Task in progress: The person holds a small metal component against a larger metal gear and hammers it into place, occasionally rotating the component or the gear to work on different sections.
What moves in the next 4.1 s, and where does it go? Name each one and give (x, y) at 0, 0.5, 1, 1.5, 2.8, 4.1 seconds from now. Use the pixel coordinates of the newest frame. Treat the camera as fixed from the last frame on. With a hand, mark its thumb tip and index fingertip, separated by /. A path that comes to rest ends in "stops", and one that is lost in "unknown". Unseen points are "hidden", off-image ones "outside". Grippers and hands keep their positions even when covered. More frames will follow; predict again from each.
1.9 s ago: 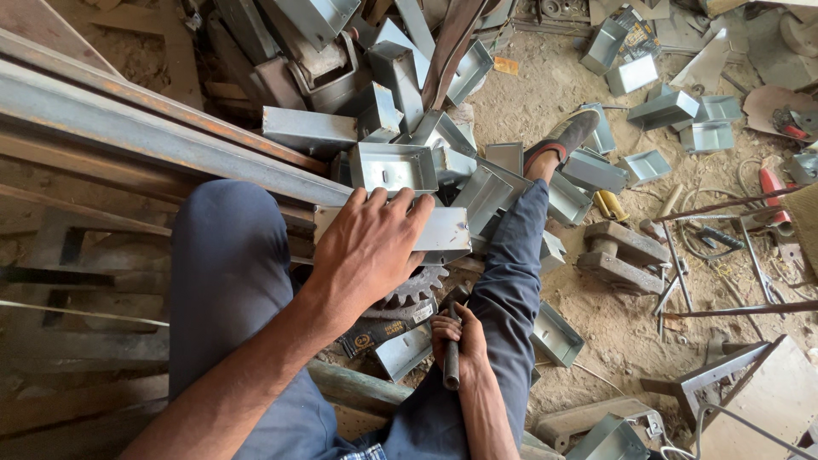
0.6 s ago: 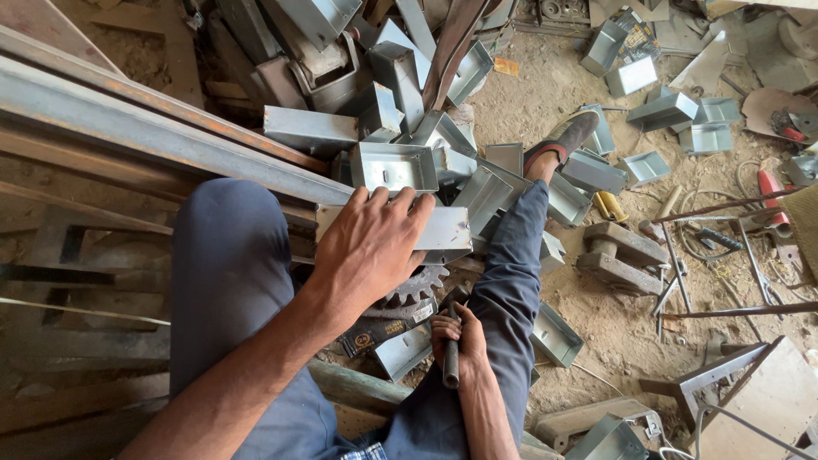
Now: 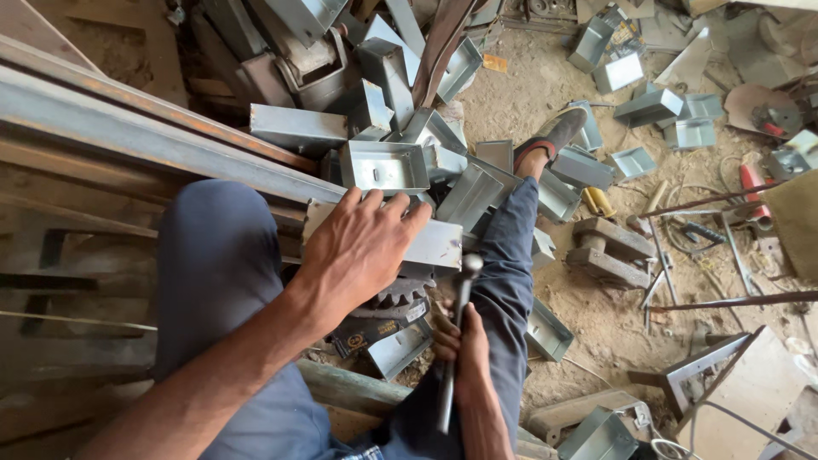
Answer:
rectangular sheet-metal box: (383, 239) (387, 237) (389, 235) (386, 236) (397, 232) (397, 229)
steel hammer: (459, 319) (563, 257) (524, 267) (507, 336) (499, 330) (496, 329)
left hand: (392, 229)/(417, 196) (404, 257)/(410, 206) (406, 265)/(406, 205) (399, 242)/(408, 197) (377, 213)/(381, 178) (360, 155)/(361, 161)
right hand: (471, 301)/(443, 303) (549, 289)/(552, 287) (519, 303)/(529, 283) (507, 331)/(492, 329) (502, 317)/(482, 311) (497, 316)/(482, 311)

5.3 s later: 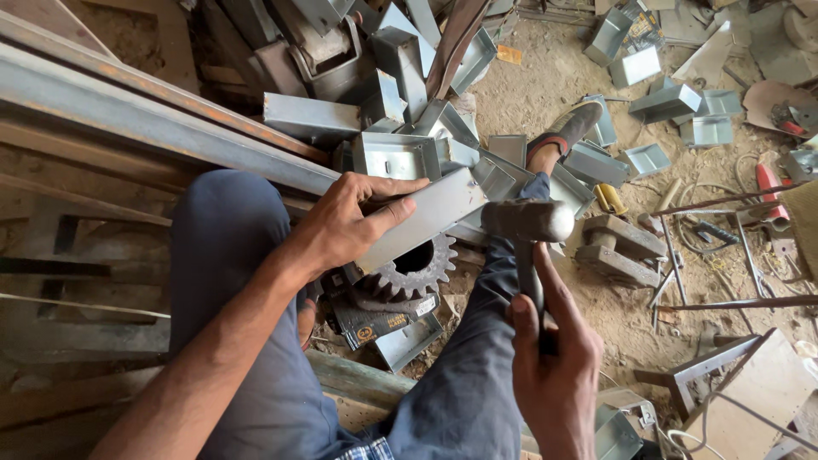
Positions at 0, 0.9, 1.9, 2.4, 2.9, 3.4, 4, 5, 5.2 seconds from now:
rectangular sheet-metal box: (418, 218) (422, 224) (417, 219) (419, 232) (425, 234) (431, 232) (423, 216) (423, 230) (421, 219)
steel hammer: (529, 262) (630, 262) (487, 291) (472, 316) (461, 298) stops
left hand: (415, 208)/(426, 185) (418, 213)/(431, 187) (418, 203)/(426, 185) (423, 217)/(428, 196) (417, 203)/(426, 188) (435, 253)/(453, 193) (416, 192)/(443, 171) (449, 267)/(439, 177) (415, 221)/(409, 180)
right hand: (522, 298)/(549, 251) (587, 326)/(648, 277) (475, 338)/(499, 290) (467, 354)/(482, 324) (460, 323)/(474, 288) (456, 320)/(469, 284) stops

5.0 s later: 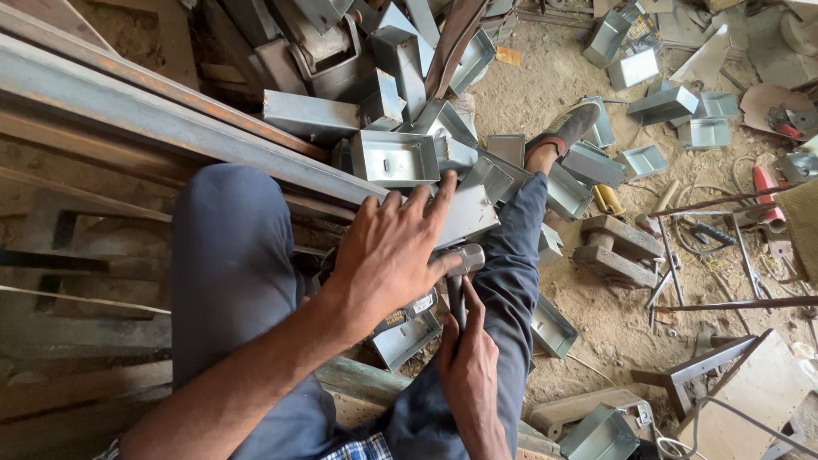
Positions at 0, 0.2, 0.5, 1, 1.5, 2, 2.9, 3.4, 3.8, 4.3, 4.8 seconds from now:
rectangular sheet-metal box: (424, 227) (423, 216) (387, 138) (418, 137) (463, 194) (466, 201) (455, 195) (464, 199) (466, 199) (459, 199) (458, 199)
steel hammer: (456, 291) (457, 295) (457, 295) (465, 300) (614, 268) (638, 230) (509, 241) (446, 270) (588, 234) (541, 231) (517, 209)
left hand: (450, 265)/(442, 175) (417, 219)/(412, 178) (387, 132)/(387, 100) (373, 141)/(376, 122) (417, 203)/(415, 168) (416, 202)/(416, 172) (415, 199)/(415, 172) (448, 209)/(417, 172) (420, 205)/(419, 170) stops
right hand: (450, 317)/(471, 280) (449, 319)/(471, 279) (449, 317)/(471, 276) (459, 329)/(476, 286) (599, 318)/(640, 261) (623, 293)/(662, 223) (514, 304)/(520, 230) (460, 323)/(454, 263) (556, 304)/(595, 235) (540, 302)/(550, 229) (529, 278)/(536, 197)

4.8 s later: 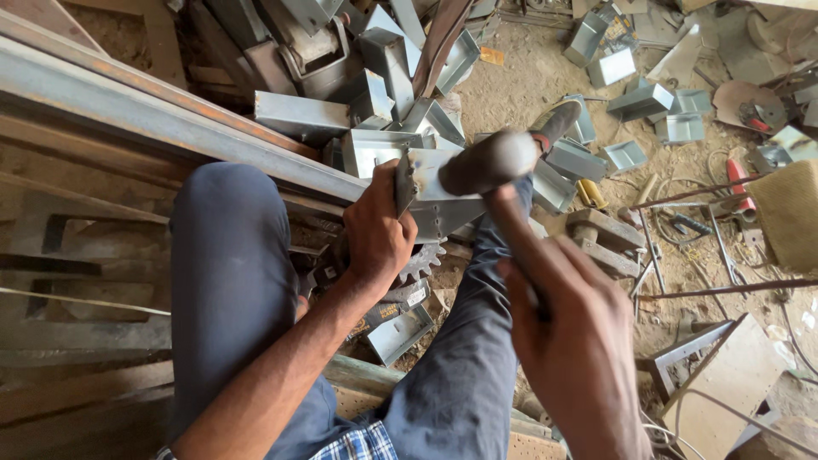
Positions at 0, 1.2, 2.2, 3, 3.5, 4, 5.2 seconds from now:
steel hammer: (497, 198) (482, 201) (512, 170) (454, 162) (478, 185) (477, 240) (522, 235)
left hand: (399, 197)/(400, 166) (408, 188)/(406, 185) (398, 201)/(392, 187) (400, 206)/(395, 187) (404, 201)/(400, 187) (404, 204)/(399, 187) (403, 205)/(389, 172)
right hand: (510, 265)/(515, 186) (475, 256)/(498, 186) (510, 248)/(533, 160) (468, 235)/(459, 146) (483, 256)/(500, 180) (476, 304)/(485, 236) (510, 294)/(530, 225)

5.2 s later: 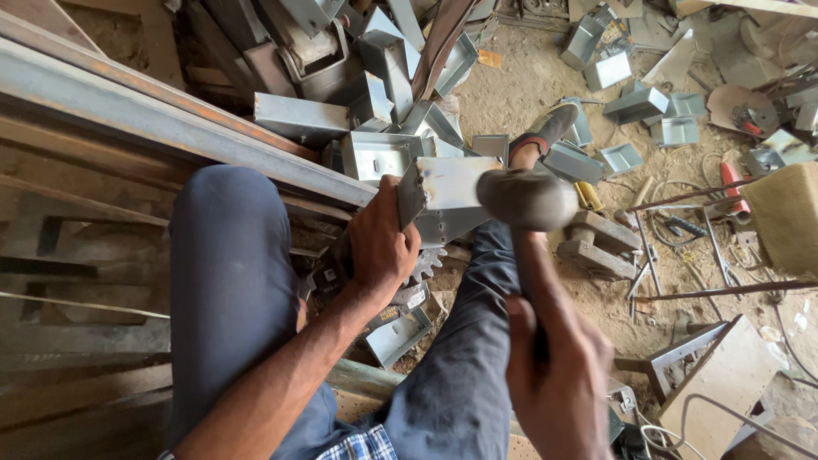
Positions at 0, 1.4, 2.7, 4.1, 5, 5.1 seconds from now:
rectangular sheet-metal box: (447, 198) (451, 196) (446, 165) (444, 167) (469, 198) (461, 182)
steel hammer: (527, 240) (554, 265) (436, 276) (437, 281) (440, 283) (448, 281)
left hand: (405, 209)/(391, 175) (402, 210)/(385, 174) (403, 182)/(396, 164) (426, 174)/(408, 165) (443, 265)/(472, 153) (440, 255)/(454, 134)
right hand: (514, 299)/(535, 230) (533, 301)/(573, 253) (437, 298)/(442, 283) (439, 301)/(451, 291) (440, 302)/(450, 292) (448, 303)/(457, 292)

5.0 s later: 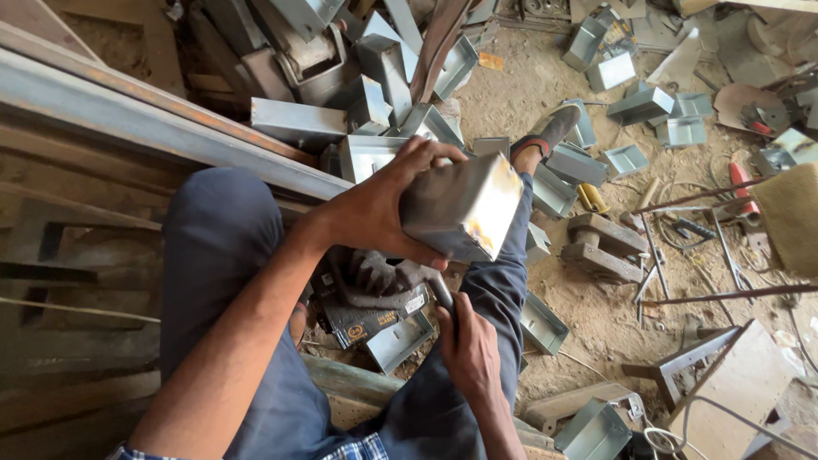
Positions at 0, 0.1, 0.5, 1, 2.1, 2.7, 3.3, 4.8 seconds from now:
rectangular sheet-metal box: (463, 207) (454, 192) (428, 215) (434, 214) (438, 211) (426, 199) (427, 218) (429, 211)
steel hammer: (440, 291) (448, 289) (561, 234) (498, 147) (580, 154) (462, 286) (441, 293) (446, 295)
left hand: (439, 274)/(464, 162) (435, 265)/(445, 145) (414, 292)/(441, 168) (407, 285)/(438, 172) (410, 286)/(430, 163) (426, 284)/(429, 151) (423, 297)/(422, 176) (437, 289)/(429, 156)
right hand: (441, 310)/(450, 300) (449, 311)/(457, 300) (562, 286)/(581, 239) (519, 209)/(509, 148) (584, 223)/(582, 175) (463, 311)/(466, 273) (439, 311)/(448, 307) (441, 308)/(453, 298)

